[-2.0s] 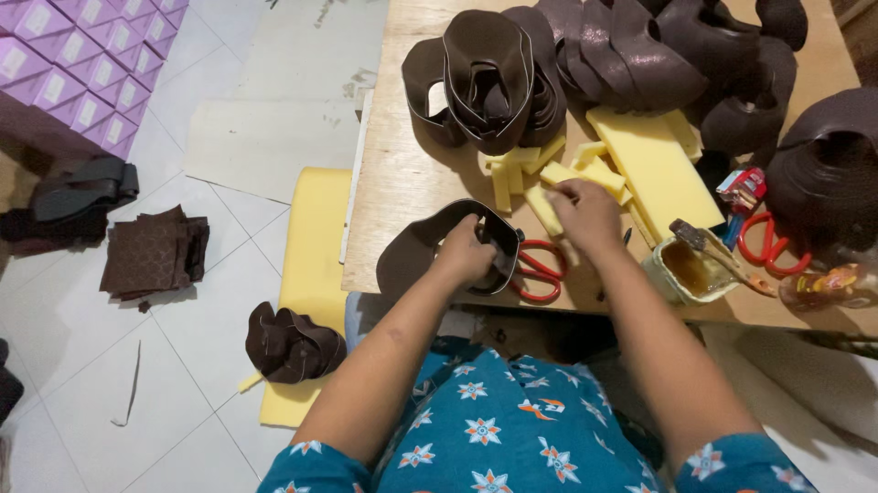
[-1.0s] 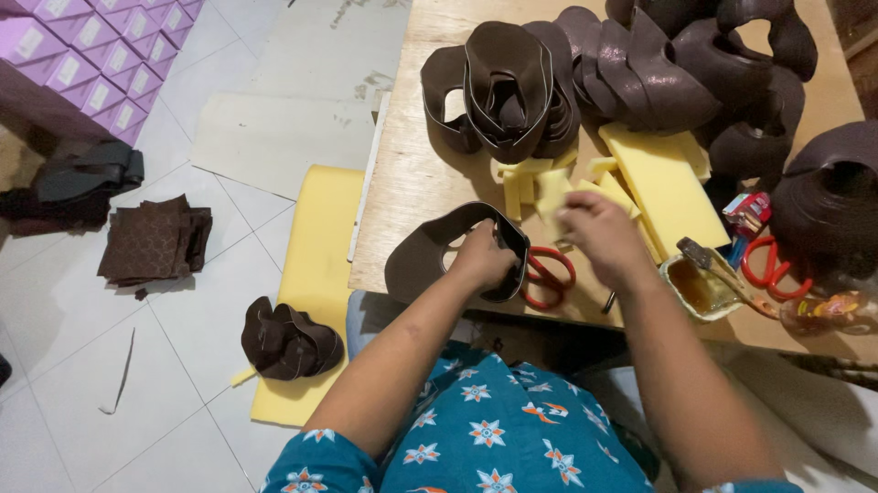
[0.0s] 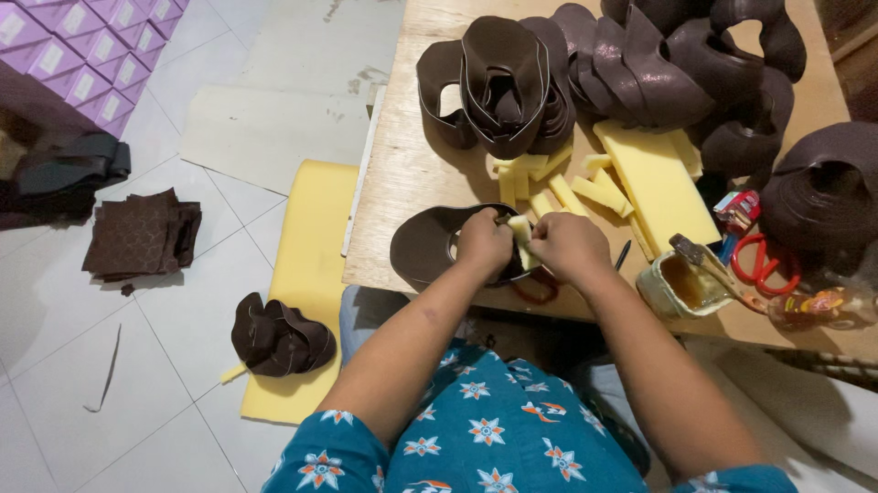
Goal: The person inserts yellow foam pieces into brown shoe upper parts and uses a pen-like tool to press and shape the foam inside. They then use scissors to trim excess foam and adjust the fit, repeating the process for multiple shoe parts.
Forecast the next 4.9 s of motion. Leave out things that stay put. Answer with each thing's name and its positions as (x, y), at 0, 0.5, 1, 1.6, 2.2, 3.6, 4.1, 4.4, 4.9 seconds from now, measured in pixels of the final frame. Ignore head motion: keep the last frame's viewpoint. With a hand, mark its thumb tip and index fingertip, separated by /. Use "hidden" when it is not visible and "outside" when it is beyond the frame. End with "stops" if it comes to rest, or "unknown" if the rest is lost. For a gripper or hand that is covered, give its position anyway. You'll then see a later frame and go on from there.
brown leather shoe upper: (439, 246) (440, 245) (442, 252) (442, 253) (441, 255) (443, 264) (441, 266) stops
yellow foam strip: (523, 240) (520, 236) (520, 245) (520, 256) (524, 258) (518, 252) hidden hidden hidden
left hand: (505, 226)/(505, 221) (505, 224)/(506, 218) (505, 229)/(502, 226) (509, 237)/(506, 234) (519, 239)/(507, 235) (511, 256)/(502, 263) (512, 260)/(503, 267) (506, 252)/(494, 253) (502, 242)/(512, 251)
right hand: (532, 245)/(538, 240) (516, 234)/(529, 235) (520, 233)/(531, 226) (524, 232)/(526, 215) (525, 228)/(534, 215) (530, 267)/(537, 278) (522, 268)/(532, 269) (520, 255)/(528, 254) (518, 250)/(522, 246)

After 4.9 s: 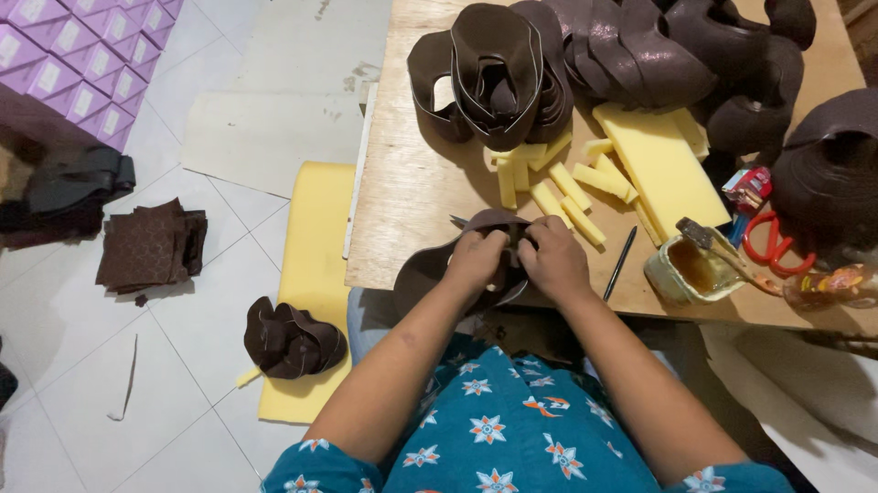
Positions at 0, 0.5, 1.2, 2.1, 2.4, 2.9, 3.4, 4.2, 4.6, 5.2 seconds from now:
black pen-like tool: (620, 263) (620, 263) (620, 263) (620, 263) (620, 263) (620, 263) (619, 237) (563, 233) (548, 239) (574, 227)
left hand: (505, 234)/(516, 243) (513, 245)/(514, 234) (506, 243)/(510, 237) (518, 262)/(523, 247) (508, 251)/(508, 248) (512, 239)/(525, 242) (512, 244)/(515, 232) (516, 252)/(516, 248) stops
right hand: (522, 242)/(527, 237) (520, 247)/(531, 238) (524, 235)/(539, 215) (532, 234)/(536, 228) (524, 235)/(534, 214) (526, 237)/(535, 212) (607, 257)/(625, 247) (545, 240)/(545, 228) (531, 243)/(530, 230) (559, 232)/(558, 223)

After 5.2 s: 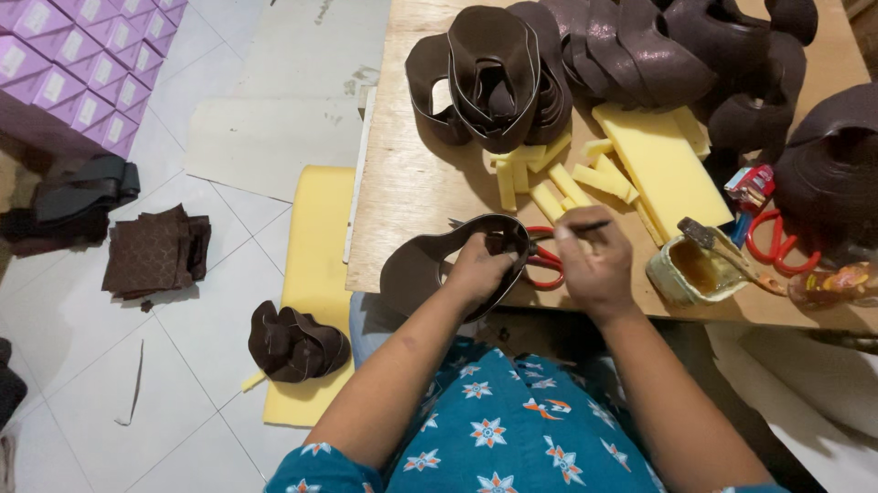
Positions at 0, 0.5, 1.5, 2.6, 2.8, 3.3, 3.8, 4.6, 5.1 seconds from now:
brown leather shoe upper: (444, 264) (452, 269) (450, 259) (475, 277) (474, 277) (469, 275) (474, 277) (470, 278) (476, 272)
black pen-like tool: (573, 229) (545, 225) (555, 232) (563, 234) (556, 238) (563, 238) (551, 248) (558, 238) (594, 211)
left hand: (515, 254)/(512, 241) (524, 255)/(510, 249) (509, 223)/(517, 231) (511, 242)/(518, 256) (513, 260)/(512, 250) (506, 242)/(517, 247) (510, 244)/(522, 249) (518, 245)/(539, 248) (520, 234)/(534, 235)
right hand: (560, 233)/(558, 225) (527, 240)/(542, 232) (525, 256)/(526, 245) (550, 234)/(551, 232) (542, 240)/(545, 239) (549, 238)/(548, 236) (540, 246)/(541, 242) (542, 237)/(536, 239) (575, 224)/(594, 228)

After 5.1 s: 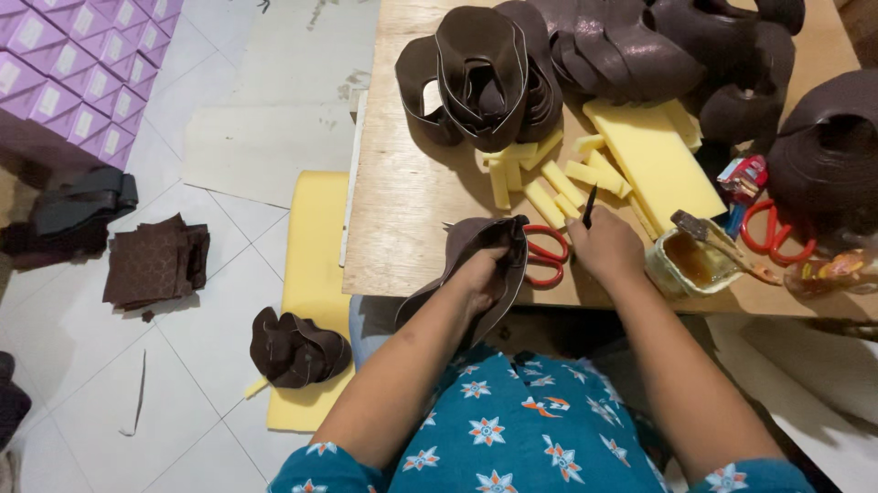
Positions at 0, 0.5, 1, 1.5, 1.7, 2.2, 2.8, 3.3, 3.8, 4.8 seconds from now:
brown leather shoe upper: (473, 271) (488, 269) (539, 299) (522, 297) (519, 299) (517, 302) (519, 302) (515, 301) (525, 290) (526, 302)
left hand: (516, 233)/(530, 232) (516, 232)/(533, 230) (533, 230)/(530, 186) (496, 240)/(500, 228) (498, 244)/(494, 236) (511, 254)/(488, 246) (505, 255)/(486, 246) (491, 250)/(488, 236) (512, 229)/(510, 226) (511, 245)/(509, 247)
right hand: (571, 220)/(590, 224) (521, 259)/(541, 230) (556, 228)/(555, 218) (537, 245)/(537, 226) (534, 249)/(534, 231) (530, 250)/(529, 244) (532, 258)/(526, 230) (529, 251)/(532, 239) (534, 231)/(532, 219) (527, 248)/(528, 224)

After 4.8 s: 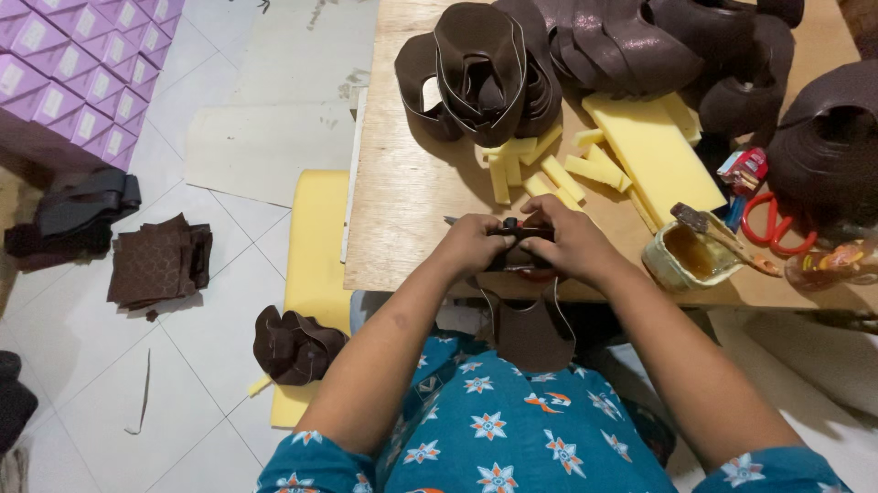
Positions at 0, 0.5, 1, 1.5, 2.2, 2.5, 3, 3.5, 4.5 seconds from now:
brown leather shoe upper: (527, 297) (529, 288) (480, 225) (538, 181) (488, 154) (480, 154) (524, 145) (546, 179) (508, 183)
left hand: (511, 240)/(510, 243) (505, 206)/(512, 218) (458, 195)/(461, 187) (501, 229)/(494, 214) (495, 208)/(493, 209) (486, 210)/(489, 212) (491, 207)/(486, 214) (485, 214)/(480, 211) (486, 207)/(484, 205)
right hand: (528, 243)/(529, 219) (542, 228)/(541, 215) (544, 221)/(543, 199) (518, 227)/(507, 230) (516, 212)/(519, 203) (520, 211)/(521, 209) (514, 214)/(513, 208) (539, 212)/(528, 205) (502, 243)/(504, 219)

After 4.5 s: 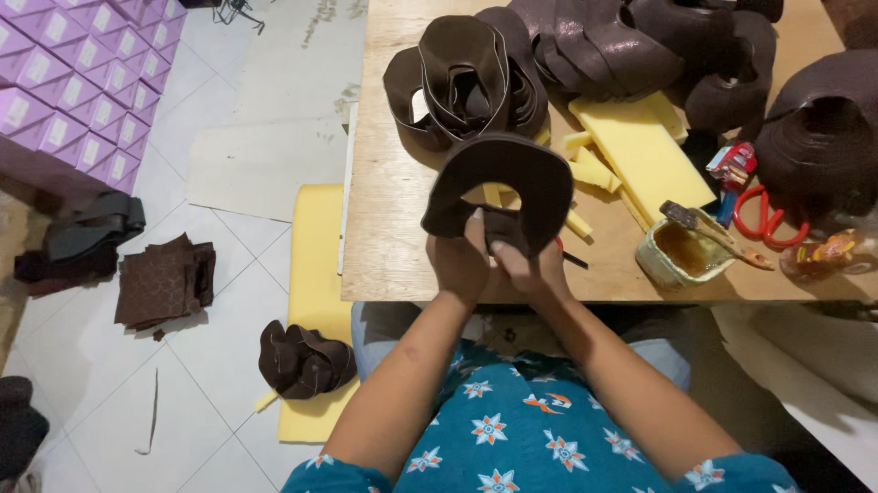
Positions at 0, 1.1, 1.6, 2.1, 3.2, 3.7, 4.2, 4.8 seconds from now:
brown leather shoe upper: (499, 189) (568, 192) (571, 257) (528, 222) (472, 161) (519, 160) (525, 170) (528, 174)
left hand: (479, 213)/(477, 211) (498, 233)/(490, 211) (497, 222)/(484, 208) (473, 210)/(473, 200) (440, 203)/(460, 192) (467, 199)/(469, 210) (479, 210)/(478, 216) (487, 212)/(477, 204)
right hand: (497, 248)/(498, 224) (502, 213)/(497, 211) (506, 224)/(493, 210) (512, 217)/(503, 207) (532, 191)/(530, 178) (546, 192)/(531, 195) (528, 205)/(529, 197) (516, 220)/(509, 211)

